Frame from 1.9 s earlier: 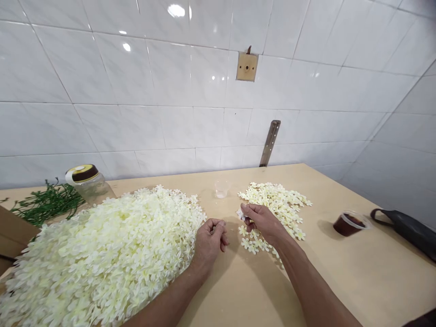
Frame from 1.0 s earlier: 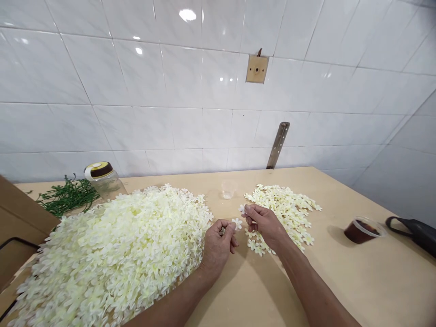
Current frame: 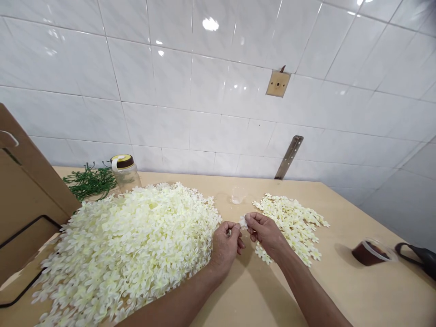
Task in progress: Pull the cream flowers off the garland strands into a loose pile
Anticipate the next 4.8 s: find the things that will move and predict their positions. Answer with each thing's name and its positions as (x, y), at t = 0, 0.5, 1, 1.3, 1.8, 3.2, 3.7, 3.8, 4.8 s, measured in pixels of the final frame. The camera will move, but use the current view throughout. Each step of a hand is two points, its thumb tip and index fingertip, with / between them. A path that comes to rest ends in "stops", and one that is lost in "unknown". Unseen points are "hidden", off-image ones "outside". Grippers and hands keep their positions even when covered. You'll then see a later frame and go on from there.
small stack of cream flowers: (240, 225) (232, 237) (233, 231) (233, 228) (237, 224) (242, 224) stops
single cream flower: (243, 221) (223, 211) hidden hidden hidden hidden hidden hidden hidden
left hand: (240, 224)/(240, 233) (243, 226)/(242, 237) (239, 224)/(238, 236) (235, 221)/(235, 219) (238, 226)/(240, 214) (243, 224)/(241, 228) stops
right hand: (247, 216)/(249, 226) (222, 201)/(224, 208) (192, 206)/(192, 210) (238, 206)/(239, 213) (240, 222)/(237, 228) (248, 218)/(252, 236) (259, 209)/(256, 220) (254, 209)/(250, 218) (245, 221)/(248, 233)

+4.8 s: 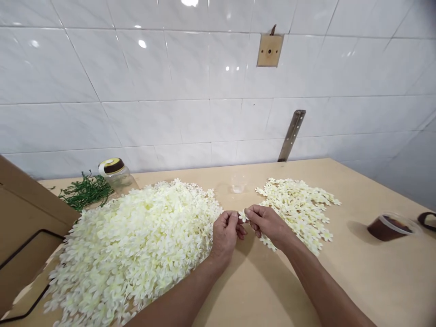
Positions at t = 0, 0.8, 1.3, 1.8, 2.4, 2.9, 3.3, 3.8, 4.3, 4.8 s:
right hand: (246, 211)/(251, 224) (243, 214)/(249, 224) (243, 210)/(249, 225) (243, 214)/(246, 225) (241, 212)/(246, 222) (246, 212)/(252, 225) (245, 211)/(246, 217) (240, 215)/(238, 214) (243, 211)/(244, 221) (244, 211)/(244, 219)

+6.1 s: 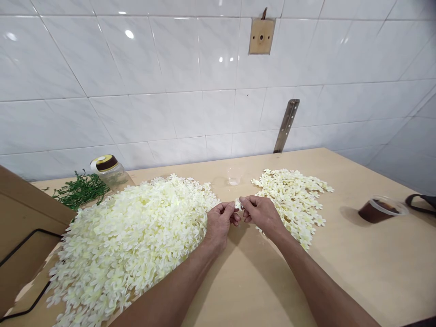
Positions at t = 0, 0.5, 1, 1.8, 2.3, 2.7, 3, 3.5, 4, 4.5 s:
right hand: (241, 198)/(243, 211) (245, 191)/(243, 196) (240, 201)/(241, 201) (236, 203)/(236, 207) (237, 202)/(235, 206) (236, 204)/(234, 206) (236, 204)/(236, 209) (239, 199)/(239, 209) (237, 202)/(236, 207) (238, 200)/(238, 209)

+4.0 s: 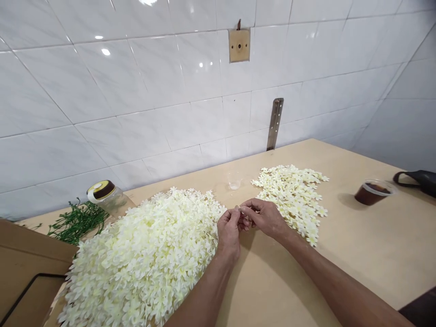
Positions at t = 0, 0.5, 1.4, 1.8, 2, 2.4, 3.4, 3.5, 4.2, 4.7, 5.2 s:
right hand: (243, 208)/(242, 213) (243, 206)/(245, 215) (247, 210)/(246, 213) (248, 204)/(251, 216) (247, 205)/(249, 217) (247, 211)/(252, 221) (245, 211)/(246, 218) (245, 211)/(248, 219) (246, 205)/(254, 220) (244, 207)/(251, 222) (244, 212)/(254, 224)

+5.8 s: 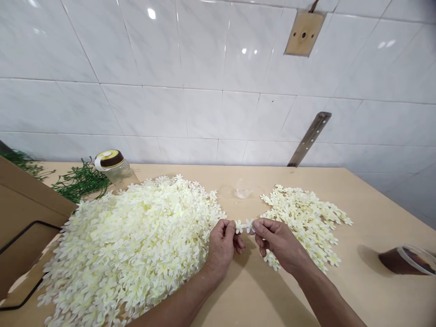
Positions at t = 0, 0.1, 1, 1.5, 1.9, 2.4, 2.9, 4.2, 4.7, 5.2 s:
small stack of cream flowers: (239, 226) (240, 227) (241, 228) (242, 231) (237, 228) (238, 227) (238, 226) (240, 230) (231, 220) (239, 226)
right hand: (255, 222)/(255, 237) (253, 218)/(253, 234) (242, 228)/(244, 239) (242, 230)/(250, 244) (249, 229)/(256, 246) (226, 222)/(220, 213) (242, 227)/(245, 241) (246, 229)/(250, 243) (235, 215)/(232, 223) (241, 227)/(241, 235)

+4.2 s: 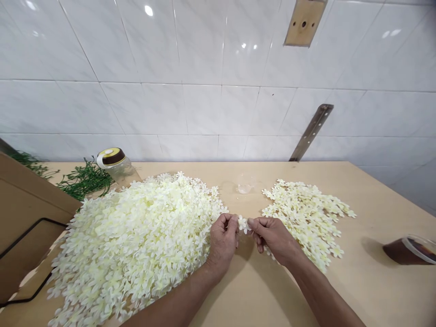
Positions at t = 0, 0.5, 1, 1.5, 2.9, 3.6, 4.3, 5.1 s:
small stack of cream flowers: (242, 223) (232, 214) (240, 220) (243, 225) (241, 224) (246, 227) (247, 222) (240, 222)
left hand: (237, 215)/(237, 227) (237, 215)/(237, 226) (237, 216)/(237, 225) (241, 217)/(241, 226) (238, 217)/(238, 226) (247, 221)/(246, 225) (245, 218)/(242, 226) (239, 216)/(238, 224)
right hand: (247, 222)/(251, 236) (236, 208)/(233, 216) (243, 220)/(243, 228) (244, 222)/(250, 233) (242, 223)/(244, 233) (248, 224)/(254, 237) (256, 213)/(254, 228) (241, 221)/(244, 231)

